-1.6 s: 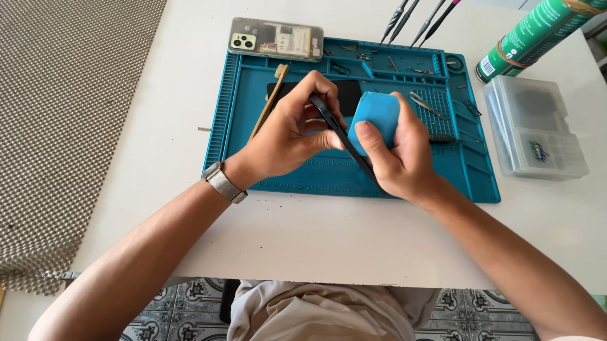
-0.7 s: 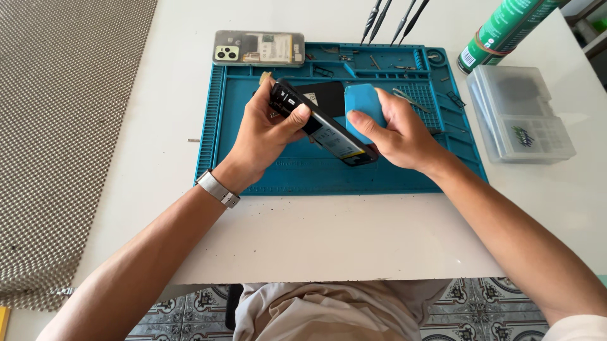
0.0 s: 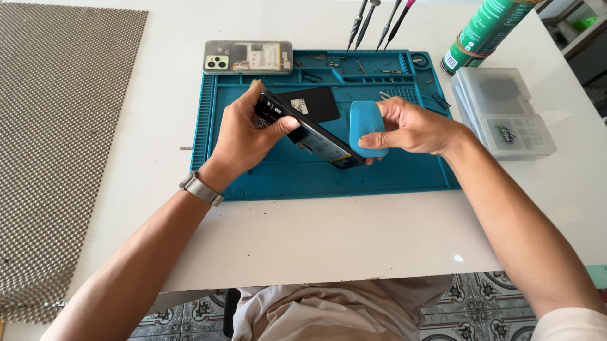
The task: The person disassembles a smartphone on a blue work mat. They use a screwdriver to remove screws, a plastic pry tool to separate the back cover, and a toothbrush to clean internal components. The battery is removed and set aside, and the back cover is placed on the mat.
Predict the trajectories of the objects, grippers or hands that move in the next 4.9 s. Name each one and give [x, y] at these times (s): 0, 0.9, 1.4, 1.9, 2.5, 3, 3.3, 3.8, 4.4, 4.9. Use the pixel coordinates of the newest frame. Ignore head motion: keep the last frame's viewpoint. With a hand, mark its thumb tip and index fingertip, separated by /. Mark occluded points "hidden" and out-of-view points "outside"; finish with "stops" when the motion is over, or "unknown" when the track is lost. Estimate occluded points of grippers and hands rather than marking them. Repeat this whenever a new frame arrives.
black smartphone body: [310, 131] [307, 127] [305, 128] [302, 129] [305, 127] [301, 129] [303, 127] [279, 118] [258, 98] [262, 102]
blue plastic pry tool: [367, 127] [378, 117] [385, 132] [376, 137] [382, 131] [373, 161] [368, 157] [367, 181] [367, 121] [346, 136]
left hand: [297, 126]/[269, 114] [294, 112]/[275, 105] [290, 108]/[262, 85] [289, 108]/[271, 106] [287, 106]/[261, 88] [280, 107]/[270, 91] [274, 105]/[276, 92] [288, 107]/[255, 71] [243, 66]/[252, 90] [252, 74]/[241, 88]
right hand: [363, 145]/[365, 146] [376, 135]/[376, 131] [369, 128]/[371, 127] [360, 134]/[358, 128] [368, 117]/[370, 114] [349, 182]/[334, 118] [340, 171]/[333, 109] [332, 166]/[326, 129] [374, 104]/[370, 116] [329, 139]/[332, 130]

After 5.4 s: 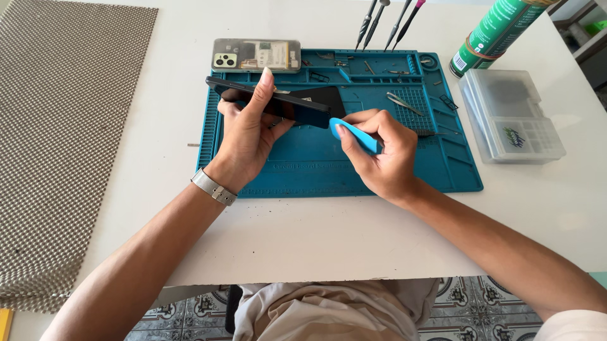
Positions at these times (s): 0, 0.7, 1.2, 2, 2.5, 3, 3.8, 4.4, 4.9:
black smartphone body: [270, 100] [273, 104] [288, 112] [299, 125] [282, 107] [295, 90] [292, 96] [292, 97] [295, 112]
blue plastic pry tool: [356, 135] [352, 138] [358, 153] [362, 142] [349, 149] [354, 153] [370, 133] stops
left hand: [269, 77]/[250, 90] [279, 81]/[249, 93] [293, 90]/[282, 103] [317, 113]/[271, 102] [275, 82]/[261, 92] [297, 99]/[297, 89] [300, 98]/[292, 92] [301, 101]/[299, 98] [313, 117]/[315, 98]
right hand: [338, 131]/[355, 136] [335, 129]/[352, 139] [336, 138]/[351, 145] [342, 129]/[356, 138] [330, 141]/[331, 132] [341, 138]/[333, 127] [382, 107]/[365, 113] [387, 105]/[367, 113] [386, 104]/[367, 114]

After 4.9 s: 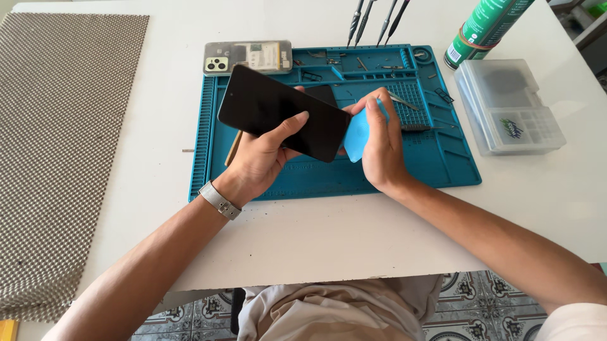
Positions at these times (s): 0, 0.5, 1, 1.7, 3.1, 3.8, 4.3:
black smartphone body: [285, 113] [282, 119] [282, 122] [299, 140] [293, 145] [306, 155] [310, 136]
blue plastic pry tool: [359, 132] [354, 137] [359, 136] [346, 143] [350, 147] stops
left hand: [302, 118]/[304, 98] [298, 120]/[303, 108] [298, 126]/[304, 119] [315, 146]/[311, 135] [304, 155]/[310, 137] [316, 170]/[323, 148] [311, 141]/[304, 108]
right hand: [375, 101]/[358, 112] [366, 99]/[350, 118] [351, 106]/[346, 130] [336, 123]/[353, 138] [328, 161]/[325, 153] [329, 156]/[328, 151] [338, 143]/[325, 127]

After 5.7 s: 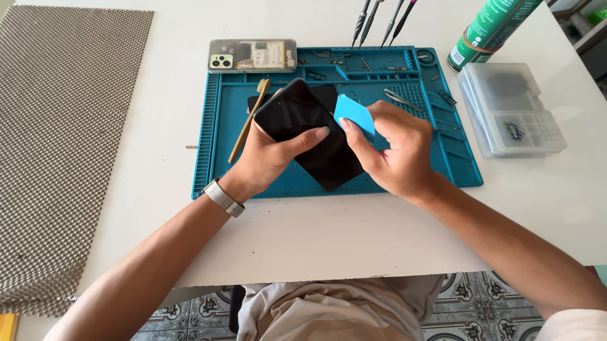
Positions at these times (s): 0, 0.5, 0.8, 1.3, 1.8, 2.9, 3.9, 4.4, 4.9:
black smartphone body: [309, 134] [316, 137] [319, 141] [324, 144] [312, 137] [316, 140] [321, 148] [328, 166] [317, 146]
blue plastic pry tool: [355, 115] [363, 119] [370, 124] [402, 111] [370, 121] [364, 124] [371, 131] [359, 156] [376, 117]
left hand: [320, 135]/[313, 106] [336, 147]/[329, 115] [340, 153]/[327, 133] [344, 158]/[341, 132] [327, 140]/[322, 119] [338, 148]/[329, 134] [341, 157]/[335, 145] [352, 176]/[345, 159] [338, 159]/[332, 139]
right hand: [346, 120]/[350, 120] [354, 120]/[355, 116] [358, 120]/[362, 118] [387, 110]/[385, 111] [360, 123]/[362, 122] [355, 124]/[359, 120] [362, 129]/[369, 124] [361, 138]/[358, 127] [369, 117]/[374, 117]

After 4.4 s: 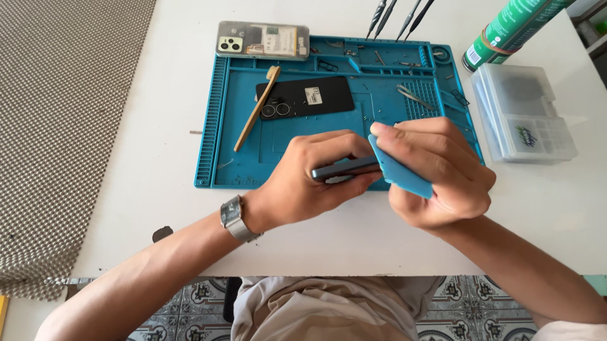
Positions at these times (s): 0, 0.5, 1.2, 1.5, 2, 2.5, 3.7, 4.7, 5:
black smartphone body: [349, 170] [338, 147] [325, 128] [326, 135] [321, 149] [334, 125] [334, 137] [333, 145] [330, 152]
blue plastic pry tool: [400, 169] [416, 124] [398, 89] [384, 103] stops
black phone midframe: hidden hidden hidden hidden hidden hidden [336, 125] [339, 109] [334, 116]
left hand: [373, 182]/[368, 163] [360, 162]/[355, 140] [337, 121]/[333, 103] [324, 124]/[325, 104] [316, 146]/[325, 126] [320, 163]/[327, 74] [323, 161]/[307, 94] [315, 178]/[303, 119] [320, 137]/[308, 63]
right hand: [391, 144]/[390, 132] [400, 121]/[403, 121] [394, 89]/[402, 100] [375, 107]/[389, 98] [342, 172]/[327, 122] [338, 165]/[349, 102] [350, 161]/[356, 108] [349, 147]/[362, 91] [338, 162]/[356, 105]

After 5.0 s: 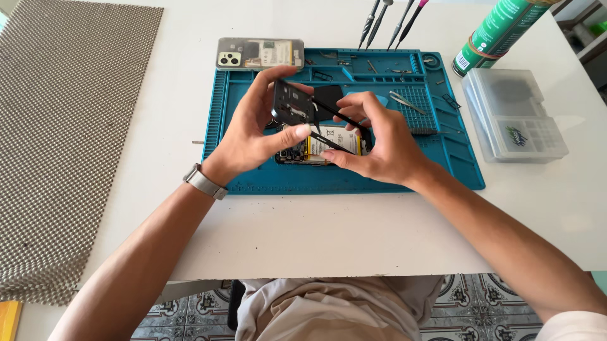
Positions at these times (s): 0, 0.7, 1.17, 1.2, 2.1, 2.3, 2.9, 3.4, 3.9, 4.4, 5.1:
black phone midframe: [321, 116] [267, 63] [284, 81] [284, 81] [285, 89] [285, 88] [316, 107] [326, 117] [326, 119] stops
thin flex cable: hidden hidden hidden hidden [322, 155] [321, 162] [333, 129] [327, 139] [326, 147] [325, 155] [330, 162]
left hand: [307, 135]/[295, 68] [253, 73]/[220, 36] [274, 99]/[245, 48] [274, 99]/[246, 49] [283, 107]/[258, 49] [284, 109]/[259, 47] [297, 139]/[295, 68] [309, 151]/[313, 74] [308, 155]/[317, 76] stops
right hand: [327, 158]/[342, 106] [300, 159]/[302, 158] [302, 162]/[308, 163] [303, 162]/[309, 164] [331, 152]/[330, 142] [331, 184]/[343, 169] [347, 136]/[346, 130] [341, 150]/[337, 145] [337, 157]/[333, 156] [339, 160]/[335, 156] [337, 165]/[337, 157]

